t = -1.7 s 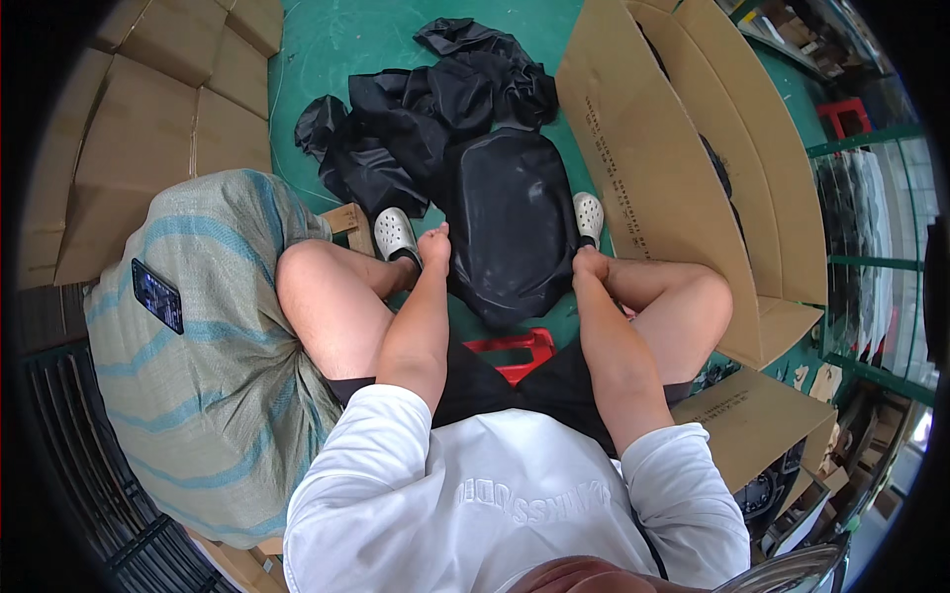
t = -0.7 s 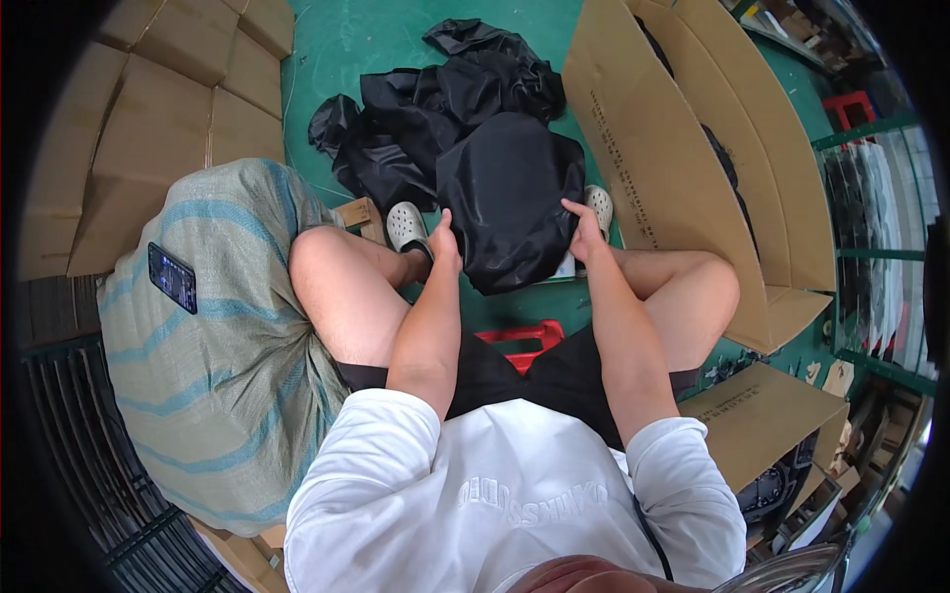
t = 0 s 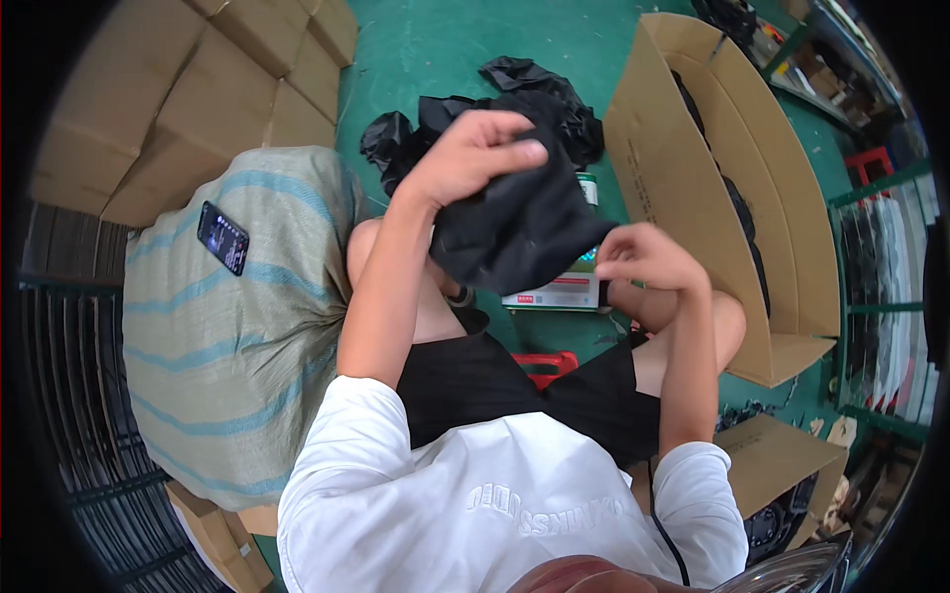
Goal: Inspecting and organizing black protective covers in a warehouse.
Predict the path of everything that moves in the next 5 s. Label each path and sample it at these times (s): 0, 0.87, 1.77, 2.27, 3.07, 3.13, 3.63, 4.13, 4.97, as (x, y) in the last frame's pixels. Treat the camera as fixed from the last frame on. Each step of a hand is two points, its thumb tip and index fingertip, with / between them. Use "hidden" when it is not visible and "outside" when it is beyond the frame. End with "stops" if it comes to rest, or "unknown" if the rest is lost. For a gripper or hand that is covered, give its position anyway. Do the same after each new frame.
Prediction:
black protective cover: (517, 208) (518, 292) (585, 237) (600, 238) (550, 154) (539, 167) (547, 211) (545, 223) (556, 222)
left hand: (541, 154)/(543, 159) (527, 215)/(532, 214) (475, 227)/(517, 213) (542, 265)/(545, 275) (481, 127)/(485, 124) (483, 138)/(487, 140) (507, 191)/(498, 194) (503, 258)/(490, 264) (530, 282)/(522, 274)
right hand: (597, 276)/(586, 235) (553, 320)/(531, 290) (700, 208)/(666, 186) (669, 212)/(635, 197) (617, 133)/(597, 132) (599, 148)/(585, 150) (591, 206)/(588, 213) (595, 242)/(595, 244) (584, 264)/(584, 259)

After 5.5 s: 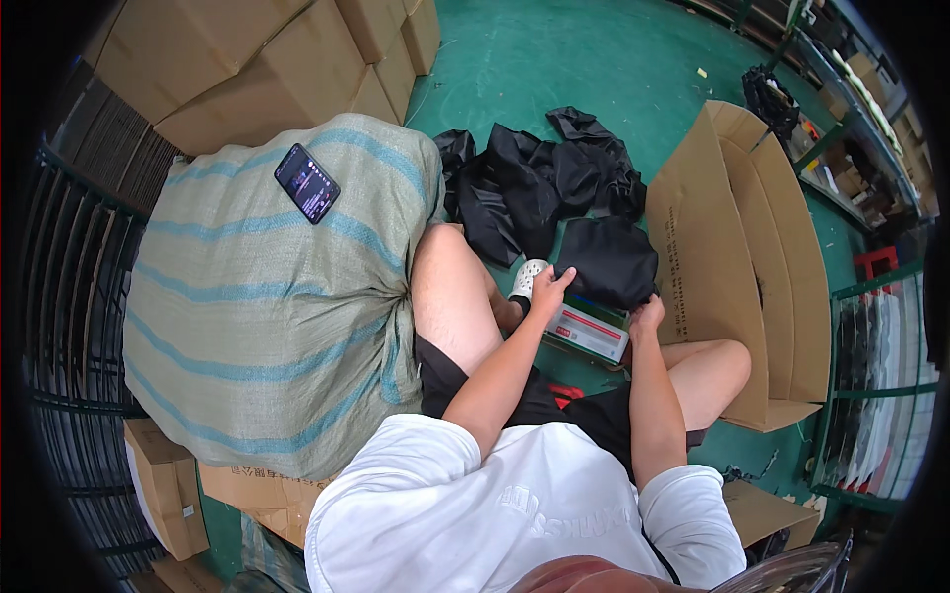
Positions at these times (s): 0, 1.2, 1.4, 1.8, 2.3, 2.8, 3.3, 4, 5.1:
black protective cover: (609, 261) (589, 292) (598, 295) (592, 295) (596, 290) (596, 292) (595, 284) (597, 283) (590, 300)
left hand: (574, 270)/(576, 269) (525, 350)/(527, 356) (529, 348)/(530, 355) (520, 320)/(521, 330) (548, 270)/(541, 279) (558, 223)/(565, 237) (599, 215)/(603, 224) (569, 211)/(565, 222) (533, 309)/(518, 313)
right hand: (648, 287)/(644, 286) (612, 368)/(608, 373) (616, 374)/(614, 376) (621, 369)/(618, 373) (617, 313)/(639, 313) (598, 315)/(625, 303) (595, 319)/(623, 306) (592, 315)/(620, 302) (625, 340)/(623, 346)

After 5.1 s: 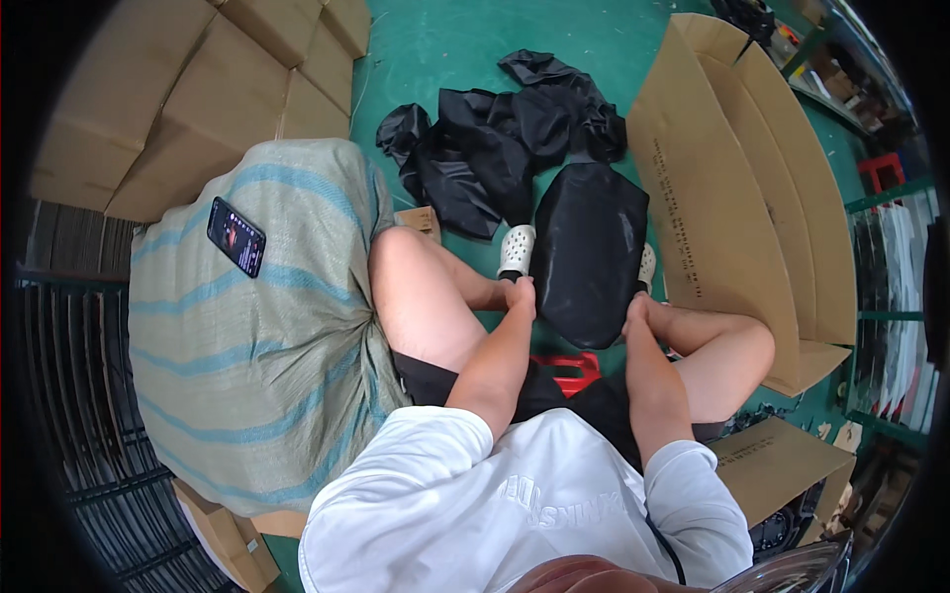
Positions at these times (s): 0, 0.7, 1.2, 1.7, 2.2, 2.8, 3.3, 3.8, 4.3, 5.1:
left hand: (528, 275)/(513, 280) (519, 260)/(518, 265) (533, 204)/(538, 217) (539, 185)/(546, 193) (538, 206)/(542, 211) (535, 203)/(541, 212) (531, 203)/(535, 211) (559, 174)/(562, 184) (547, 186)/(549, 202) (519, 272)/(513, 283)
right hand: (635, 289)/(634, 294) (624, 323)/(631, 324) (648, 276)/(641, 282) (659, 233)/(644, 239) (649, 235)/(645, 236) (649, 242)/(648, 248) (649, 245)/(642, 251) (654, 215)/(643, 219) (653, 230)/(646, 233) (633, 304)/(652, 293)

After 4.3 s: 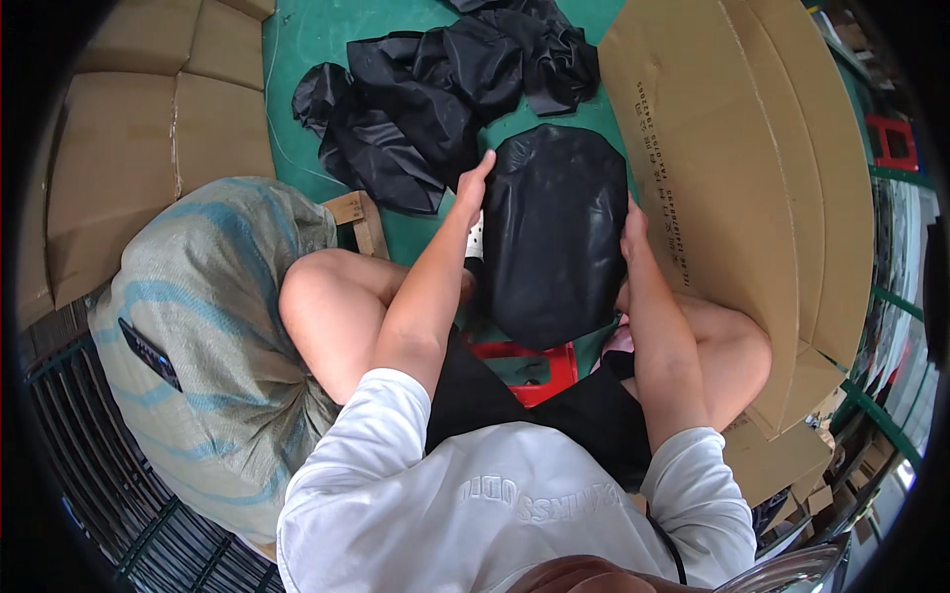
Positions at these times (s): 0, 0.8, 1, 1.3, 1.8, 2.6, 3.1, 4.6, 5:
black protective cover: (554, 233) (552, 223) (572, 222) (568, 217) (552, 225) (534, 229) stops
left hand: (497, 155)/(504, 171) (476, 254)/(471, 261) (482, 274)/(477, 275) (479, 277)/(474, 277) (500, 246)/(493, 247) (492, 224)/(484, 214) (366, 212)/(359, 216) (366, 208)/(362, 214) unknown
right hand: (631, 194)/(623, 193) (606, 287)/(629, 268) (613, 291)/(621, 260) (616, 281)/(626, 261) (598, 250)/(616, 235) (567, 171)/(567, 152) (561, 144)/(572, 146) (531, 164)/(534, 157) (532, 166)/(534, 157)

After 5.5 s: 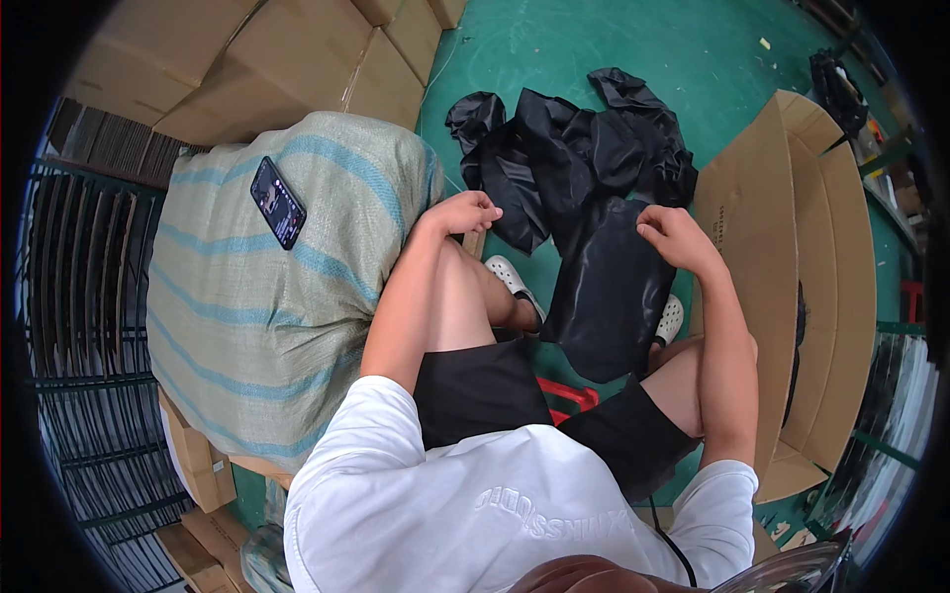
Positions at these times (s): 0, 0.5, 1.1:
left hand: (503, 212)/(493, 217) (500, 221)/(488, 223) (528, 258)/(530, 241)
right hand: (643, 229)/(644, 225) (652, 237)/(654, 232) (660, 256)/(661, 246)

